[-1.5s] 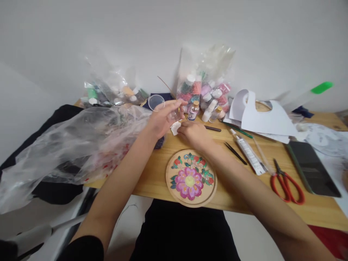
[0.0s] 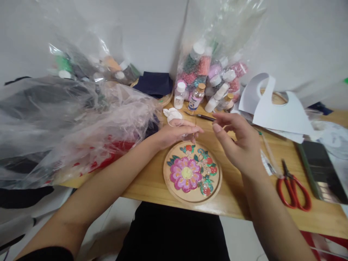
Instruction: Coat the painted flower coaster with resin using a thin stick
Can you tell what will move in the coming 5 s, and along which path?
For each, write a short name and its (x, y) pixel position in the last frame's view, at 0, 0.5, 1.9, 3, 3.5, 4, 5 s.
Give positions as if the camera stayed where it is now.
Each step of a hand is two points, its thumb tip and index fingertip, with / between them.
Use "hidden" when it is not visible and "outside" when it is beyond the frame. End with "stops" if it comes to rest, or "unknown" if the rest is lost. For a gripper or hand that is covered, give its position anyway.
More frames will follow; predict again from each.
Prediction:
small clear plastic cup: (184, 132) (181, 129) (186, 126) (186, 127) (186, 128) (188, 129) (189, 125)
thin yellow stick: (195, 126) (201, 124) (205, 127) (200, 126) (200, 128) (200, 130) (201, 131)
left hand: (202, 131)/(201, 133) (201, 134)/(197, 140) (182, 140)/(205, 127) (184, 140)/(202, 128) (181, 142)/(201, 129) (180, 141)/(198, 130) (185, 139)/(198, 129)
right hand: (214, 126)/(211, 117) (199, 126)/(197, 127) (197, 131)/(195, 135) (197, 134)/(196, 138) (194, 136)/(193, 135) (191, 138)/(192, 141) (195, 136)/(198, 141)

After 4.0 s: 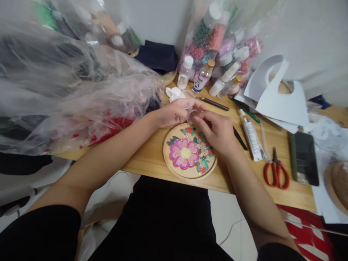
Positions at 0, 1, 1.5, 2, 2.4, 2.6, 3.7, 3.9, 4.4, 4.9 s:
small clear plastic cup: (190, 111) (190, 107) (190, 103) (190, 101) (192, 101) (191, 101) (188, 108) (189, 109) (191, 109) (191, 105)
thin yellow stick: (203, 112) (205, 113) (195, 137) (190, 139) hidden hidden (207, 119) (205, 118) (201, 116) hidden
left hand: (182, 122)/(202, 111) (187, 120)/(201, 111) (188, 114)/(202, 106) (186, 116)/(205, 106) (189, 115)/(207, 106) (191, 113)/(206, 106) (189, 124)/(202, 108) (189, 125)/(202, 109) (189, 125)/(204, 112) (190, 122)/(202, 112)
right hand: (194, 120)/(193, 123) (198, 117)/(200, 124) (189, 139)/(191, 143) (184, 141)/(182, 143) (182, 145)/(177, 144) (182, 145)/(176, 144) (200, 119)/(198, 123) (198, 120)/(195, 122) (197, 121)/(192, 122) (187, 141)/(183, 142)

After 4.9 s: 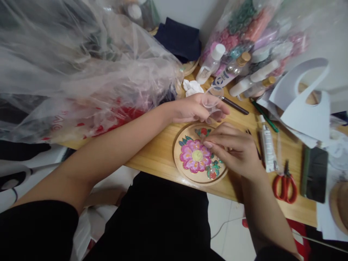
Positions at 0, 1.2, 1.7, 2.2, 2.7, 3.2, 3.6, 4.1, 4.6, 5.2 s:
small clear plastic cup: (213, 104) (215, 102) (213, 107) (213, 108) (214, 111) (215, 111) (212, 108) (211, 101) stops
thin yellow stick: hidden hidden (234, 123) (227, 129) (228, 140) (226, 141) (248, 142) (215, 166) (211, 166) (222, 151)
right hand: (205, 145)/(200, 145) (199, 149)/(193, 149) (227, 123)/(221, 126) (218, 124)/(210, 124) (216, 126)/(211, 125) (218, 124)/(212, 124) (230, 124)/(223, 122) (198, 148)/(192, 147) (194, 147)/(189, 145) (225, 133)/(222, 134)

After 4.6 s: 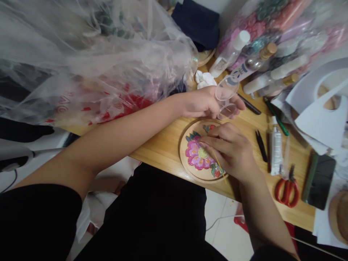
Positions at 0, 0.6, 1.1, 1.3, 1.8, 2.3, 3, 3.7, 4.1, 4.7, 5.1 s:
small clear plastic cup: (227, 96) (226, 98) (231, 103) (230, 107) (226, 109) (230, 108) (228, 103) (231, 99) (233, 98) (231, 102) (231, 107)
thin yellow stick: (219, 164) (232, 150) (243, 139) (237, 140) (228, 137) (232, 138) (226, 151) (219, 166) (219, 164) (235, 149) (245, 138)
left hand: (220, 117)/(241, 110) (219, 120)/(240, 111) (216, 122)/(243, 111) (217, 124)/(245, 112) (217, 125)/(240, 113) (218, 127)/(241, 114) (216, 122)/(240, 110) (218, 121)/(241, 111) (217, 121)/(242, 110) (216, 122)/(241, 111) (213, 122)/(244, 114)
right hand: (203, 143)/(197, 141) (239, 131)/(235, 132) (233, 122)/(229, 120) (232, 122)/(226, 122) (226, 123)/(220, 118) (232, 122)/(224, 119) (245, 130)/(240, 132) (205, 147)/(197, 146) (204, 146)/(197, 145) (238, 126)/(236, 127) (232, 124)/(229, 124)

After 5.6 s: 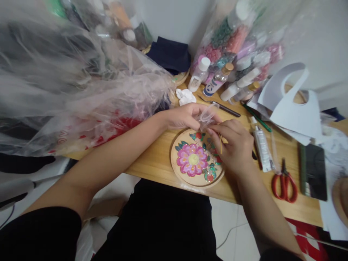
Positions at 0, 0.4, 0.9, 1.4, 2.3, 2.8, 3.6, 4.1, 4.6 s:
small clear plastic cup: (207, 117) (205, 112) (206, 104) (207, 105) (209, 104) (208, 104) (207, 116) (206, 116) (203, 117)
thin yellow stick: (221, 143) (218, 151) (213, 163) (202, 171) (203, 172) (212, 176) (224, 142) (222, 141) (213, 153)
left hand: (198, 134)/(218, 121) (198, 131)/(217, 119) (197, 125)/(215, 115) (199, 125)/(216, 116) (207, 122)/(221, 116) (204, 125)/(217, 117) (199, 134)/(215, 121) stops
right hand: (209, 130)/(205, 131) (216, 127)/(214, 131) (196, 151)/(190, 151) (187, 155)/(182, 155) (187, 156)/(183, 156) (193, 154)/(188, 155) (210, 130)/(207, 131) (208, 130)/(205, 130) (216, 133)/(215, 137)

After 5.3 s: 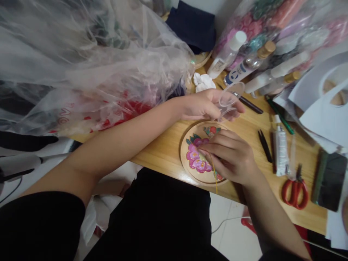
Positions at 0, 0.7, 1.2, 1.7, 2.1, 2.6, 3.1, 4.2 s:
thin yellow stick: (214, 170) (234, 177) (245, 141) (243, 132) (233, 149) (219, 172) (217, 173) (253, 143)
left hand: (221, 123)/(240, 112) (218, 123)/(239, 112) (212, 125)/(240, 115) (214, 125)/(240, 117) (213, 124)/(239, 112) (216, 123)/(241, 111) (225, 123)/(240, 113) (214, 124)/(240, 112)
right hand: (204, 151)/(197, 152) (211, 150)/(207, 150) (233, 125)/(230, 125) (230, 124)/(225, 126) (235, 138)/(231, 142) (207, 153)/(200, 152) (205, 154)/(198, 153) (235, 125)/(231, 127)

